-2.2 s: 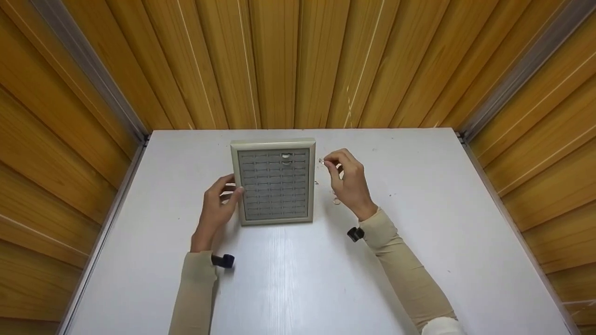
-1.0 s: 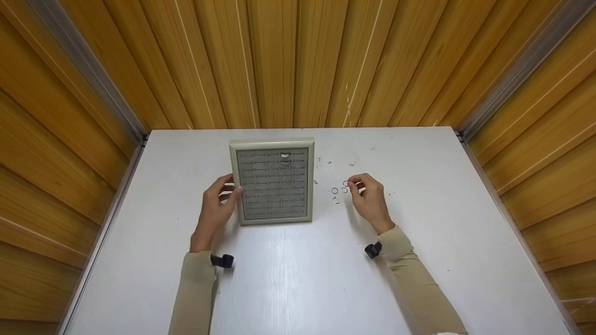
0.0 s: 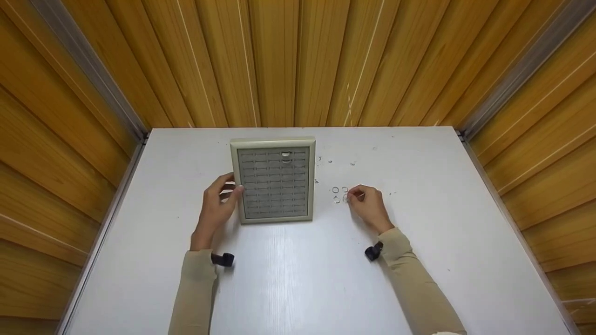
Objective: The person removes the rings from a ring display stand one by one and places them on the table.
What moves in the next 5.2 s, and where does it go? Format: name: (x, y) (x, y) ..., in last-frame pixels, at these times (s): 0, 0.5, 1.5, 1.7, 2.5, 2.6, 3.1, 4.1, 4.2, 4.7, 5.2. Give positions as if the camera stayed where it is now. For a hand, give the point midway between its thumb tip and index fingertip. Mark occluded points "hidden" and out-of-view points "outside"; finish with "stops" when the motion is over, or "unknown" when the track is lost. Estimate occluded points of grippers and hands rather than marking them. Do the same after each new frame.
right hand: (354, 198) (354, 201) (353, 198) (353, 196) (344, 180) (342, 177) (328, 169) (294, 165) stops

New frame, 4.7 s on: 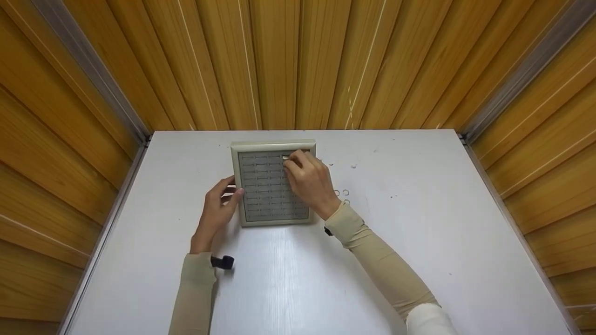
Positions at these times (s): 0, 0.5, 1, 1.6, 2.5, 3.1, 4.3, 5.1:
thin silver ring: (285, 165) (285, 165) (285, 165) (286, 166) (292, 166) (311, 162) (349, 163) (354, 179)
right hand: (290, 167) (290, 166) (290, 168) (292, 168) (299, 170) (317, 166) (355, 164) (360, 180)

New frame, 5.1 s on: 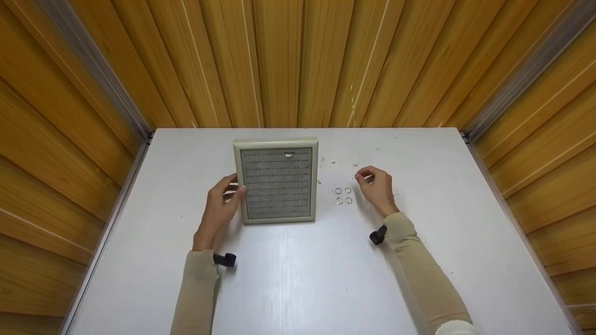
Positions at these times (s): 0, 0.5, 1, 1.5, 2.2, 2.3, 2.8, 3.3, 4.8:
thin silver ring: (356, 177) (355, 185) (356, 189) (357, 189) hidden hidden hidden hidden (356, 189)
right hand: (362, 178) (362, 187) (364, 191) (364, 191) (359, 183) (357, 180) (346, 168) (335, 158) (295, 157)

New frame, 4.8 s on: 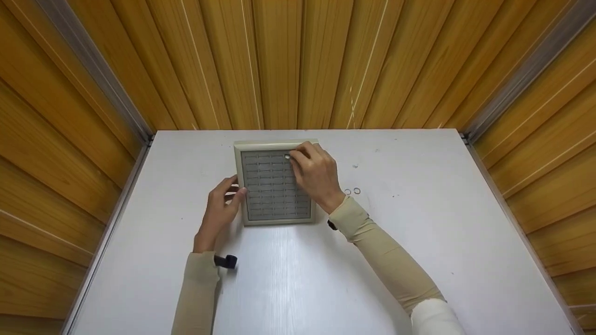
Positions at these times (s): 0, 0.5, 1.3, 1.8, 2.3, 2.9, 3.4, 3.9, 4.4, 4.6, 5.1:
wide silver ring: (288, 156) (287, 156) (288, 156) (288, 156) (290, 156) (293, 154) (303, 155) (317, 160) (335, 172) (342, 178) (354, 192)
right hand: (295, 159) (292, 157) (295, 158) (296, 157) (297, 158) (300, 157) (309, 159) (323, 165) (342, 175) (348, 181) (359, 194)

